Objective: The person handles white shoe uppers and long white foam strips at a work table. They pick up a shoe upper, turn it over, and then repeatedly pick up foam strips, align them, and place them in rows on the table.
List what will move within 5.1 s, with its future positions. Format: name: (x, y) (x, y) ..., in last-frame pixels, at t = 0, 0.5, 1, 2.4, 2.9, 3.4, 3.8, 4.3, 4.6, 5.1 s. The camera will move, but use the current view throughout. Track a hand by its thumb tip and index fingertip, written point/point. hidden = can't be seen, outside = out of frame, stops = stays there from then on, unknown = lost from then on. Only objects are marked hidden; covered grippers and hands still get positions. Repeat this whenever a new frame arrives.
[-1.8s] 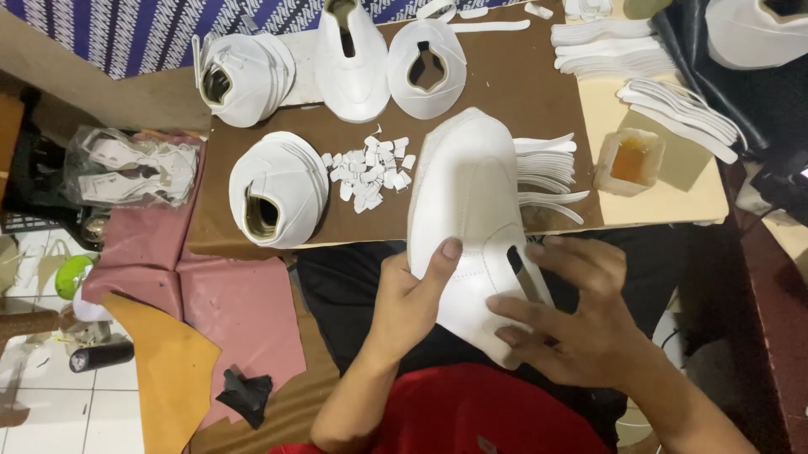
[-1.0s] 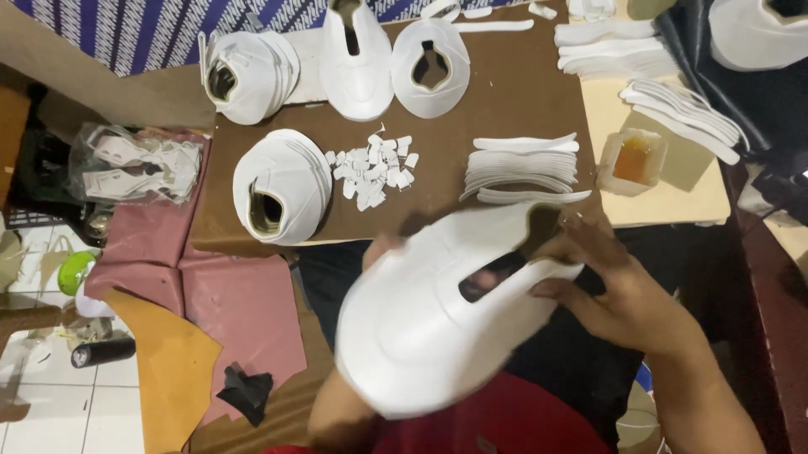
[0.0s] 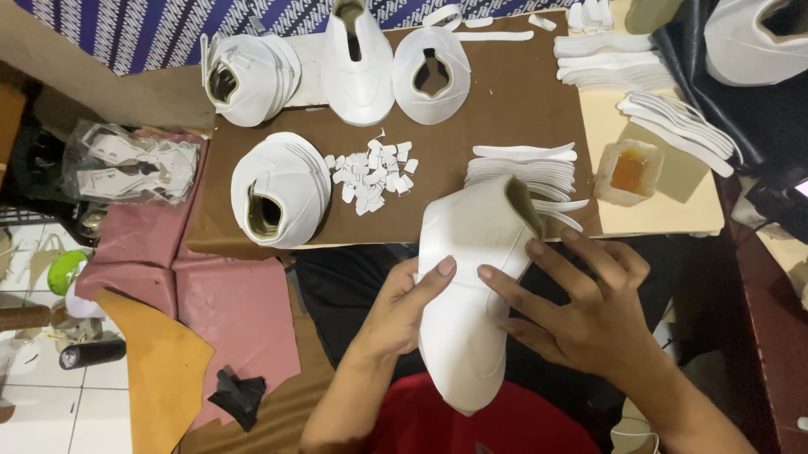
white shoe upper: (471, 290) (475, 293) (469, 296) (477, 257) (458, 247) (451, 238) (464, 250) (469, 252) (469, 250) (455, 221)
left hand: (449, 264)/(478, 259) (451, 257)/(471, 234) (451, 265)/(472, 239) (443, 320)/(461, 296) (447, 282)/(462, 256) (457, 304)/(470, 282) (461, 317)/(469, 304) (459, 320)/(465, 309) (458, 320)/(457, 309) (436, 245)/(456, 218)
right hand: (496, 324)/(488, 274) (511, 328)/(500, 267) (496, 321)/(487, 270) (515, 285)/(567, 196) (513, 304)/(507, 286) (511, 334)/(487, 292) (521, 352)/(497, 310) (525, 344)/(494, 310) (527, 352)/(498, 319) (502, 300)/(511, 252)

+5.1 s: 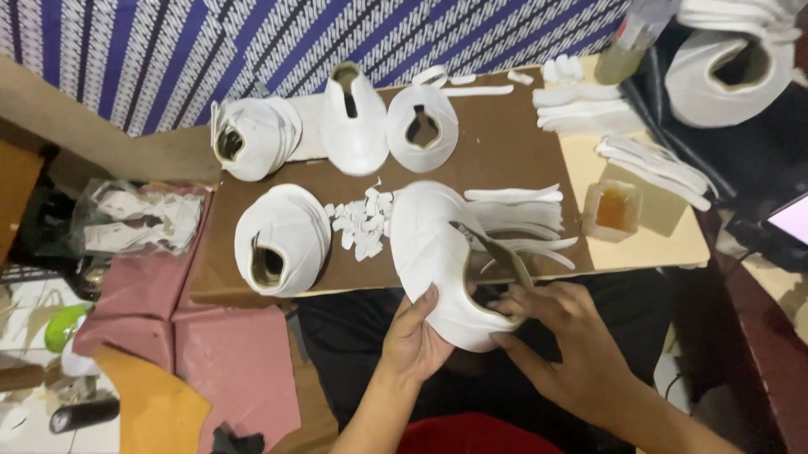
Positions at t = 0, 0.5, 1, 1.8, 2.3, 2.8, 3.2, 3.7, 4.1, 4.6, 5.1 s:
white shoe upper: (452, 265) (500, 114) (493, 107) (500, 113) stops
white shoe upper: (280, 242) (280, 242) (280, 242) (282, 243) (300, 264) (420, 241) (468, 231) (483, 258) (472, 262) (480, 271) (480, 279)
left hand: (435, 289)/(453, 261) (414, 246)/(430, 227) (383, 283)/(388, 277) (274, 265)/(257, 265) (266, 303)/(238, 272) (405, 313)/(397, 299) (492, 356)/(498, 350) (432, 273)/(443, 242) (465, 274)/(450, 308) (479, 286)/(463, 321) (475, 282)/(452, 315)
right hand: (501, 340)/(507, 293) (531, 142)/(549, 104) (506, 132)/(508, 108) (614, 246)/(629, 226) (608, 209)/(612, 230) (625, 229)/(630, 238) (549, 250)/(612, 180) (574, 257)/(655, 210) (531, 356)/(504, 316) (526, 363)/(499, 326) (548, 394)/(517, 351)

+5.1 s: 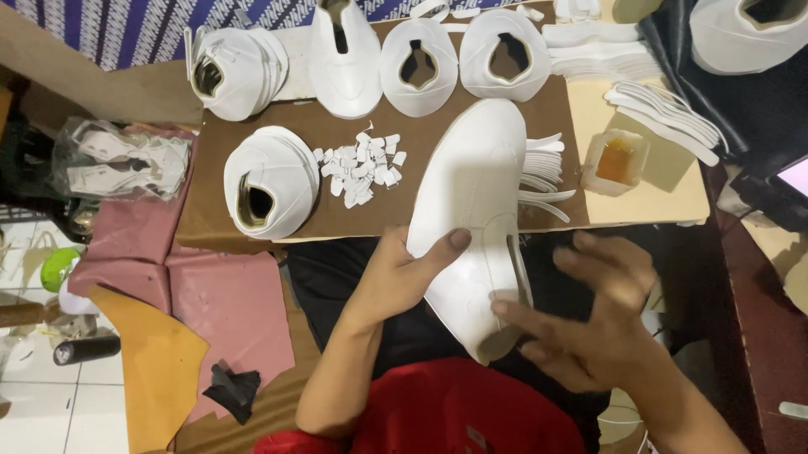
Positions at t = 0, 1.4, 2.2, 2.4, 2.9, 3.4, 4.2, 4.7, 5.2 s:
white shoe upper: (471, 231) (457, 210) (422, 301) (457, 280) (454, 271) (456, 291) (459, 304) stops
left hand: (464, 233)/(439, 267) (428, 239)/(445, 201) (424, 252)/(449, 218) (441, 262)/(463, 237) (438, 244)/(456, 231) (441, 263)/(466, 245) (449, 267)/(471, 260) (444, 261)/(466, 244) (443, 262)/(466, 255)
right hand: (532, 347)/(503, 305) (603, 341)/(656, 301) (529, 242)/(525, 234) (543, 231)/(538, 196) (508, 312)/(500, 257) (497, 315)/(484, 273) (520, 325)/(499, 288) (518, 315)/(491, 283) (530, 321)/(512, 282)

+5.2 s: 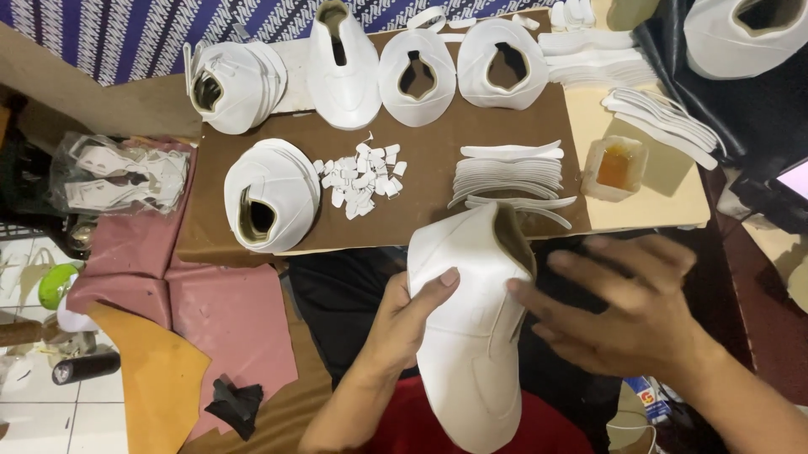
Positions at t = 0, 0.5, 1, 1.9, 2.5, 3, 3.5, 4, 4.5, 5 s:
white shoe upper: (471, 318) (440, 282) (442, 262) (465, 287) (473, 312) (466, 304) (403, 281) (410, 94) (429, 24) (455, 42)
left hand: (453, 274)/(474, 265) (403, 263)/(414, 224) (399, 234)/(424, 216) (450, 258)/(473, 260) (459, 274)/(485, 275) (439, 257)/(463, 250) (417, 189)/(458, 183) (424, 184)/(448, 179) unknown
right hand: (542, 331)/(523, 292) (630, 188)/(636, 169) (618, 174)/(621, 170) (528, 307)/(502, 291) (526, 326)/(499, 304) (571, 328)/(550, 292) (544, 210)/(512, 189) (504, 65)/(514, 17) (453, 30)/outside (525, 114)/(547, 66)

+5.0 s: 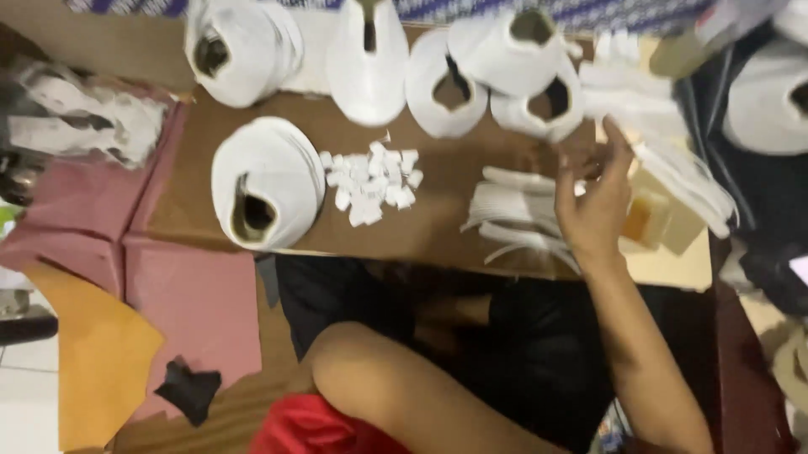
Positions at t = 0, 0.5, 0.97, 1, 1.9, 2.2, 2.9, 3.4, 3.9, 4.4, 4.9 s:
small bunch of white foam strips: (524, 242) (516, 240) (517, 242) (518, 242) (491, 263) (467, 273) (465, 252) (461, 263) (489, 279) (494, 286) (472, 265)
right hand: (565, 162)/(603, 120) (536, 252)/(550, 213) (535, 249)/(539, 218) (536, 248)/(541, 217) (508, 291)/(564, 263) (531, 300)/(598, 266) (491, 307)/(505, 270) (513, 294)/(560, 271) (493, 282)/(544, 243) (505, 286)/(529, 245) (480, 295)/(525, 250)

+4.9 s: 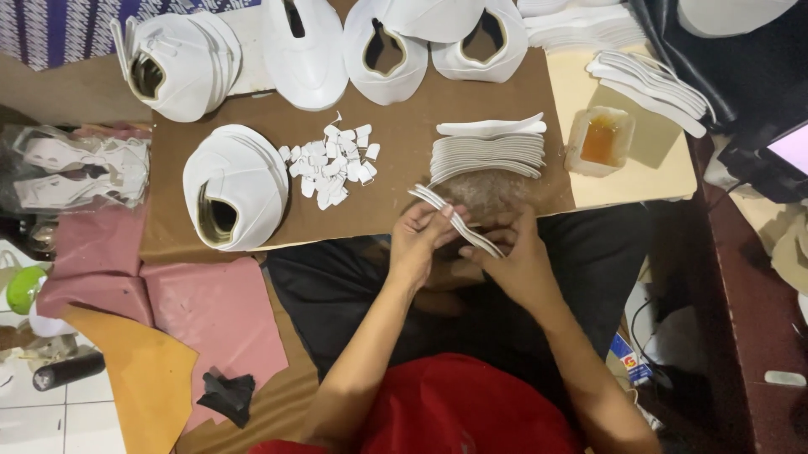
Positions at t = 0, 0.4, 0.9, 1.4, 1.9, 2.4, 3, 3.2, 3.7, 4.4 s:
small bunch of white foam strips: (457, 223) (422, 222) (419, 233) (409, 248) (422, 244) (437, 243) (403, 220) (404, 222) (410, 212) (422, 202)
thick stack of white foam strips: (487, 148) (487, 148) (487, 148) (487, 148) (487, 148) (487, 148) (487, 148) (478, 147) (476, 148) (475, 136)
left hand: (453, 208)/(452, 201) (419, 200)/(416, 193) (409, 212)/(410, 212) (406, 221)/(404, 215) (394, 211)/(423, 202) (404, 210)/(436, 203) (376, 187)/(393, 191) (384, 187)/(396, 191) (389, 177)/(398, 178) (407, 166)/(411, 169)
right hand: (464, 250)/(503, 197) (431, 239)/(463, 198) (473, 178)/(478, 168) (471, 177)/(472, 167) (470, 202)/(502, 169) (430, 230)/(466, 207) (482, 178)/(489, 121) (482, 164)/(485, 117) (469, 179)/(471, 112) (481, 157)/(473, 117)

